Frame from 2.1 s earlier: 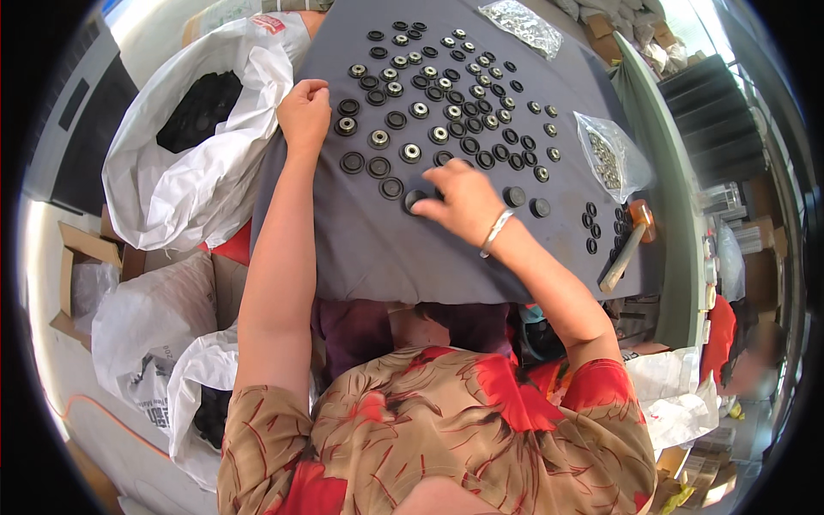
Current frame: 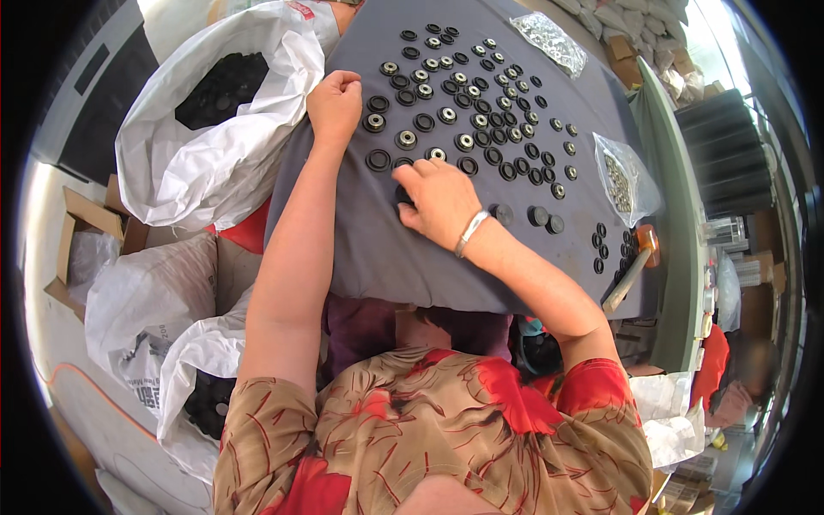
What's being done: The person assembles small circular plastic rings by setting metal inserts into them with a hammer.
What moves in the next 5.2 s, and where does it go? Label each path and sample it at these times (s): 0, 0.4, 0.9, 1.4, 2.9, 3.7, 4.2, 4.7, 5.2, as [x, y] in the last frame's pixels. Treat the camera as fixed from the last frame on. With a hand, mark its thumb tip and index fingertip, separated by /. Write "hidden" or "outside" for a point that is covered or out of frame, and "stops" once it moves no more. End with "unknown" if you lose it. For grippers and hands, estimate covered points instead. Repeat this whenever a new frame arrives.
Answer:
black plastic cap: [404, 196] [389, 231] [470, 199] [468, 231] hidden [470, 229] stops
black plastic cap: [402, 165] [402, 165] [402, 165] [402, 165] [378, 207] [443, 154] stops
black plastic cap: [377, 160] [377, 160] [377, 160] [377, 160] [377, 160] [377, 160] [367, 161] [377, 185] [409, 138]
right hand: [406, 204]/[403, 182] [395, 242]/[387, 220] [473, 209]/[472, 187] [464, 237]/[471, 218] [389, 217]/[384, 203] [439, 167]/[441, 144] [373, 175]/[373, 161] [389, 194]/[382, 174] [411, 146]/[408, 128]

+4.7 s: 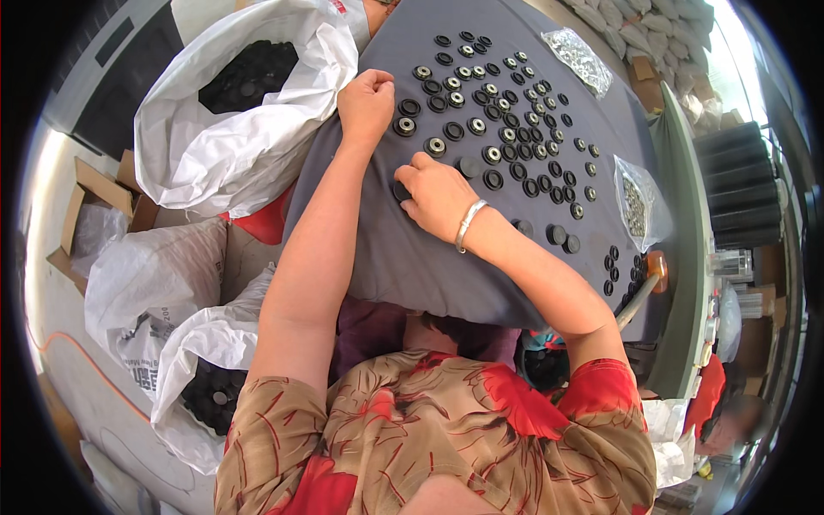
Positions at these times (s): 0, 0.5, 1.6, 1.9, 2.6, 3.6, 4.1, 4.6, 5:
black plastic cap: [402, 191] [437, 146] [417, 169] stops
black plastic cap: [409, 107] [409, 107] [409, 96] [417, 100] [406, 124] stops
black plastic cap: [453, 131] hidden hidden hidden hidden [451, 131] [450, 135] [481, 124] [470, 130]
right hand: [411, 200]/[406, 179] [437, 154]/[435, 135] [403, 103]/[406, 88] [411, 103]/[411, 88] [410, 135]/[401, 115] [445, 139]/[446, 120] [447, 145]/[445, 125] [482, 135]/[481, 114] [467, 138]/[468, 119]

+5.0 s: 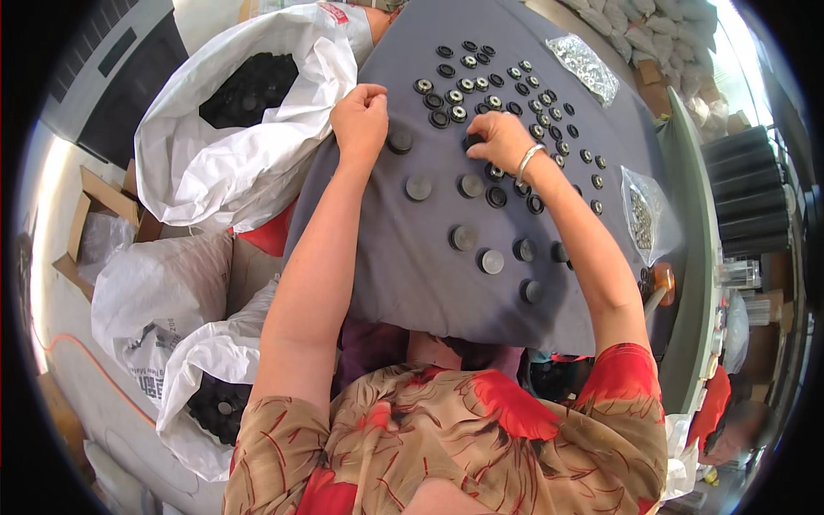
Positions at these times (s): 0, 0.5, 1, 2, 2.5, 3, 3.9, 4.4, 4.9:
black plastic cap: [439, 118] [440, 121] [441, 123] [467, 94] [450, 115] [450, 124] hidden hidden [452, 121]
black plastic cap: [434, 102] [434, 102] [434, 102] [434, 102] [434, 102] [434, 102] [416, 95] [409, 100] [429, 83]
right hand: [470, 152]/[471, 131] [434, 126]/[442, 113] [444, 132]/[441, 118] [464, 105]/[466, 89] [454, 121]/[449, 104] [454, 130]/[448, 113] [419, 108]/[420, 93] [413, 107]/[411, 93] [435, 90]/[428, 76]

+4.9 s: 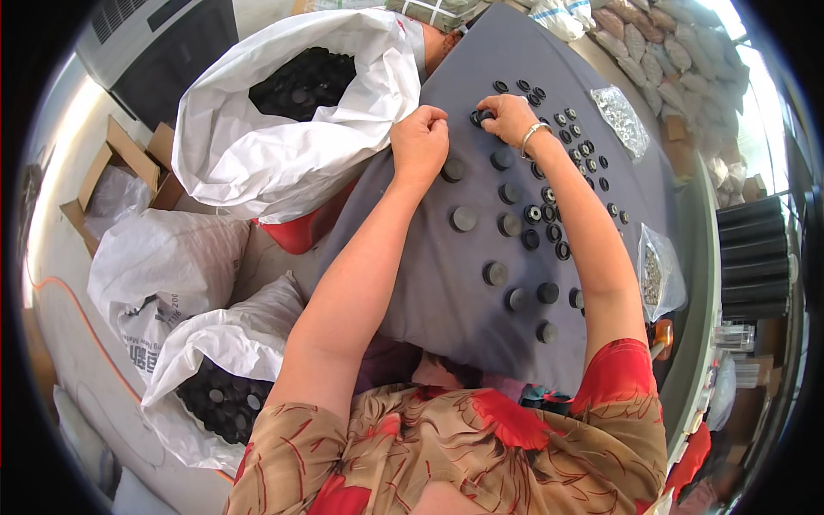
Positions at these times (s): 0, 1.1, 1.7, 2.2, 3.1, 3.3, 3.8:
black plastic cap: [530, 238] [528, 237] [541, 250] [536, 214] [530, 249] stops
right hand: [486, 123]/[480, 108] [527, 226]/[535, 215] [530, 255]/[532, 235] [532, 224]/[531, 203] [543, 209]/[551, 203] [541, 211]/[548, 202] [532, 219]/[532, 198]

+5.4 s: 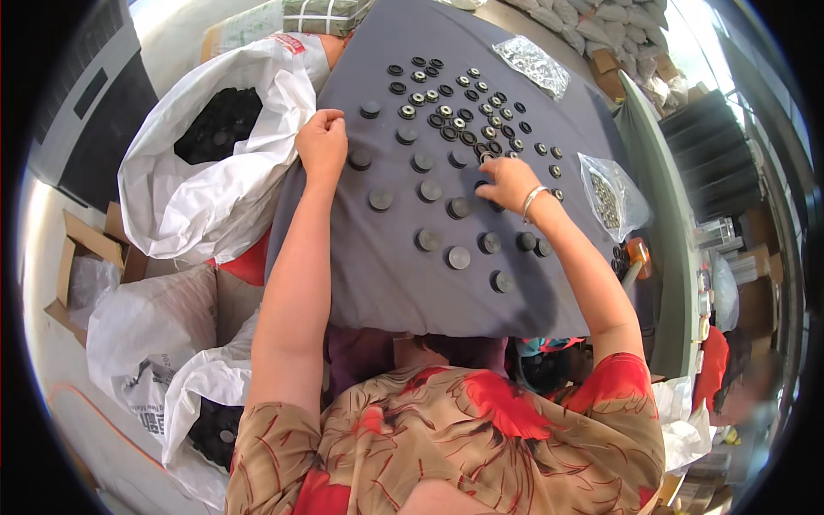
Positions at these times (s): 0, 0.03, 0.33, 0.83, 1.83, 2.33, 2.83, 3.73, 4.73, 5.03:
black plastic cap: [483, 188] [485, 188] [482, 174] [480, 155] [401, 110] stops
black plastic cap: hidden hidden hidden hidden hidden [447, 125] [433, 124] [413, 97] stops
black plastic cap: [398, 88] [398, 88] [398, 88] [398, 88] [398, 88] [398, 88] [398, 88] [398, 88] [393, 85] [437, 79]
right hand: [480, 186]/[485, 169] [481, 195]/[484, 174] [477, 188]/[477, 172] [478, 171]/[474, 155] [421, 111]/[428, 99] [451, 129]/[442, 118] [437, 132]/[434, 115] [414, 101]/[415, 88] [399, 91]/[396, 80] [441, 90]/[433, 79]

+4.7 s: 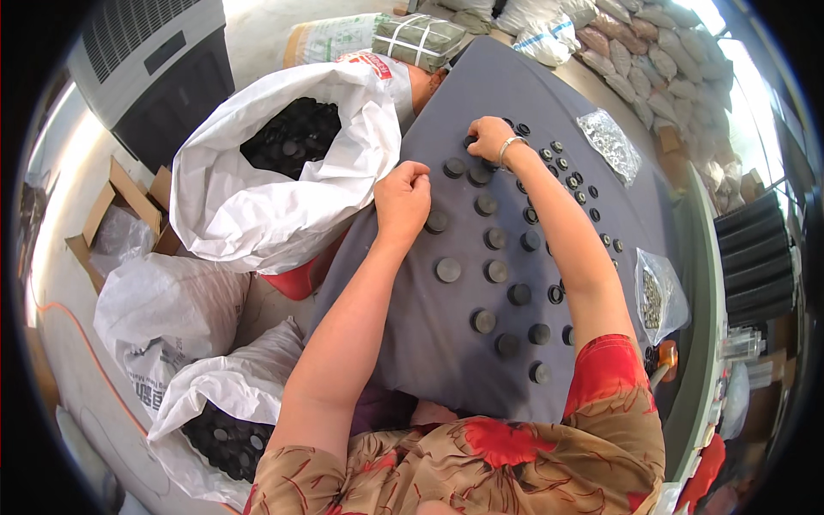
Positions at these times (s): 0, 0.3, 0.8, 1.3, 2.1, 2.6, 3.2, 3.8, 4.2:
black plastic cap: [470, 142] [515, 146] [512, 159] stops
black plastic cap: hidden hidden hidden [532, 151] [505, 138] stops
black plastic cap: hidden hidden [522, 128] [522, 128] [522, 128] [522, 129] [522, 131] [534, 165] [522, 183]
right hand: [474, 149]/[472, 136] [516, 158]/[510, 144] [509, 163]/[507, 150] [528, 152]/[532, 146] [506, 144]/[506, 132] [525, 129]/[528, 121] [520, 144]/[523, 136] [534, 170]/[534, 158] [524, 187]/[524, 175]

